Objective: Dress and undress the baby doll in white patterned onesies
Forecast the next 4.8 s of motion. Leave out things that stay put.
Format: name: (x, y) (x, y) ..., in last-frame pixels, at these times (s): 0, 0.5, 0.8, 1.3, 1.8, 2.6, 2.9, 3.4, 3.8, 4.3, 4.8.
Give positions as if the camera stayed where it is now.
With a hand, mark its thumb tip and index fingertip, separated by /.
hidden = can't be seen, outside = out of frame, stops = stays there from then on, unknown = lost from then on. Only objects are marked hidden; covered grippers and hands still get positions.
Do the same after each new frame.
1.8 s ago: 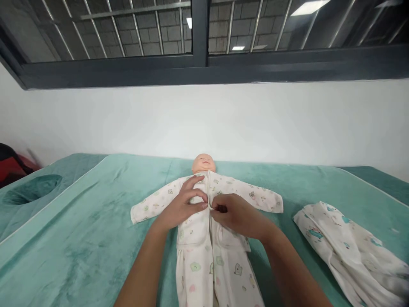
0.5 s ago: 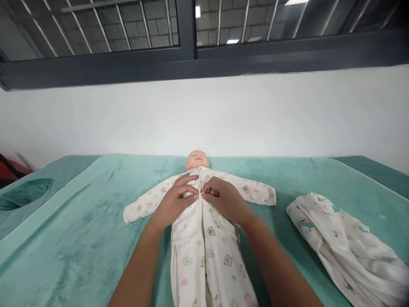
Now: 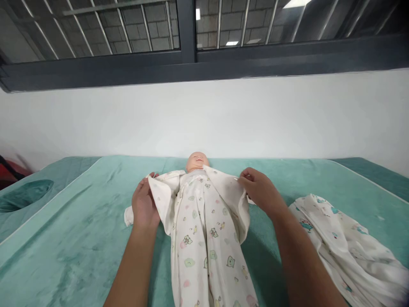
baby doll: (200, 203) (200, 203) (200, 203) (194, 206) (199, 205) (201, 206) (205, 205) (206, 206) (196, 208) (192, 204) (189, 208)
white baby top with pastel print: (224, 194) (229, 198) (229, 198) (151, 215) (153, 217) (161, 220) (165, 221) (249, 208) (242, 209) (234, 207) (230, 207)
left hand: (150, 179)/(153, 175) (141, 182)/(137, 175) (174, 184)/(176, 180) (158, 187)/(164, 184) (154, 186)/(160, 184) (162, 195)/(164, 191) (160, 199)/(169, 181) (234, 187)/(231, 185) (225, 191)/(226, 184) (215, 175)/(219, 174) (214, 178)/(218, 178)
right hand: (241, 181)/(244, 185) (221, 179)/(218, 172) (198, 196)/(193, 182) (173, 192)/(173, 190) (169, 193)/(172, 185) (194, 177)/(191, 171) (231, 192)/(226, 178) (243, 189)/(237, 176) (245, 189)/(239, 178) (254, 186)/(250, 176) (255, 181)/(253, 176)

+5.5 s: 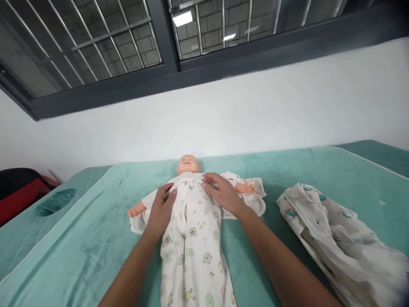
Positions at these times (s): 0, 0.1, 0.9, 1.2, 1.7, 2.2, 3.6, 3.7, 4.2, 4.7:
baby doll: (190, 205) (190, 205) (190, 205) (190, 205) (190, 205) (190, 205) (190, 205) (190, 205) (190, 205) (196, 213)
white baby pants with pastel print: (193, 243) (192, 243) (188, 251) (191, 260) (199, 291) (203, 295) hidden outside (150, 274) (129, 276)
left hand: (176, 189)/(175, 184) (173, 193)/(172, 188) (171, 206)/(166, 211) (169, 221)/(169, 212) (161, 243)/(158, 240) (168, 271)/(159, 262) unknown
right hand: (206, 182)/(205, 178) (199, 190)/(200, 184) (200, 195)/(212, 199) (205, 213)/(210, 205) (214, 236)/(217, 235) (207, 263)/(219, 264) unknown

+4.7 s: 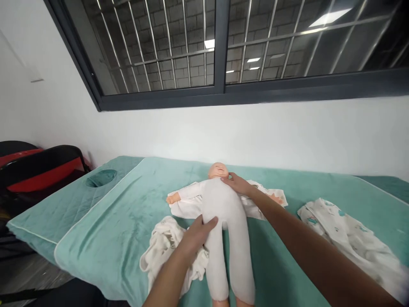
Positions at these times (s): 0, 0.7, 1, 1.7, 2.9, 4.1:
baby doll: (223, 207) (178, 179) (157, 181) stops
white baby top with pastel print: (249, 203) (249, 203) (249, 203) (221, 202) (246, 203) (237, 251)
white baby pants with pastel print: (167, 252) (167, 252) (167, 252) (167, 252) (167, 252) (244, 290)
left hand: (216, 218)/(211, 213) (161, 172)/(171, 184) unknown
right hand: (221, 179)/(225, 174) (180, 152)/(182, 155) (167, 157)/(171, 155) (227, 199)/(231, 201) (287, 217)/(276, 210) (300, 302)/(283, 281)

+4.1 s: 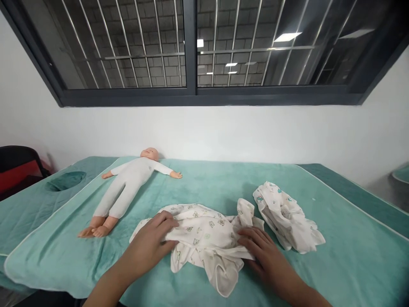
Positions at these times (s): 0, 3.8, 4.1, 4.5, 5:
white baby top with teal print: (288, 216) (286, 210) (302, 202) (295, 169) (222, 224)
right hand: (244, 256)/(235, 244) (278, 214)/(284, 215) (300, 175)/(304, 180) (321, 159)/(324, 157) (252, 208)/(249, 204)

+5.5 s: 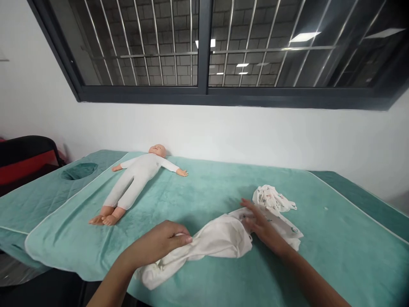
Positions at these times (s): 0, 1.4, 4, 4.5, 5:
baby doll: (141, 171) (141, 171) (215, 203) stops
white baby top with teal print: (220, 237) (203, 207) (187, 206) (183, 209) (184, 210)
left hand: (191, 236)/(191, 246) (178, 178)/(175, 177) (205, 202)/(206, 195) (195, 201)/(199, 196) (169, 187)/(172, 186)
right hand: (244, 218)/(241, 205) (236, 184)/(234, 181) (217, 170)/(224, 164) (183, 191)/(185, 185) (186, 181)/(187, 180)

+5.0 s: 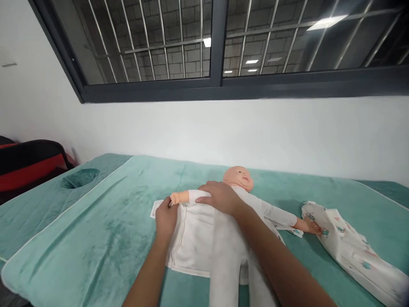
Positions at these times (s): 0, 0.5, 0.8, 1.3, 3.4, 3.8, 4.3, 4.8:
baby doll: (235, 230) (234, 229) (237, 228) (237, 227) (205, 223) (209, 229) (212, 234) (218, 242)
white baby top with teal print: (195, 237) (195, 237) (198, 237) (202, 239) hidden (264, 243) (252, 239) (217, 222)
left hand: (174, 203)/(178, 202) (196, 208)/(193, 210) (196, 206)/(194, 212) (200, 204)/(199, 208) (221, 190)/(226, 190) (232, 197)/(234, 193) (243, 205)/(242, 196) (216, 185)/(223, 185)
right hand: (197, 199)/(199, 196) (200, 201)/(202, 200) (240, 187)/(238, 192) (252, 208)/(254, 221) unknown

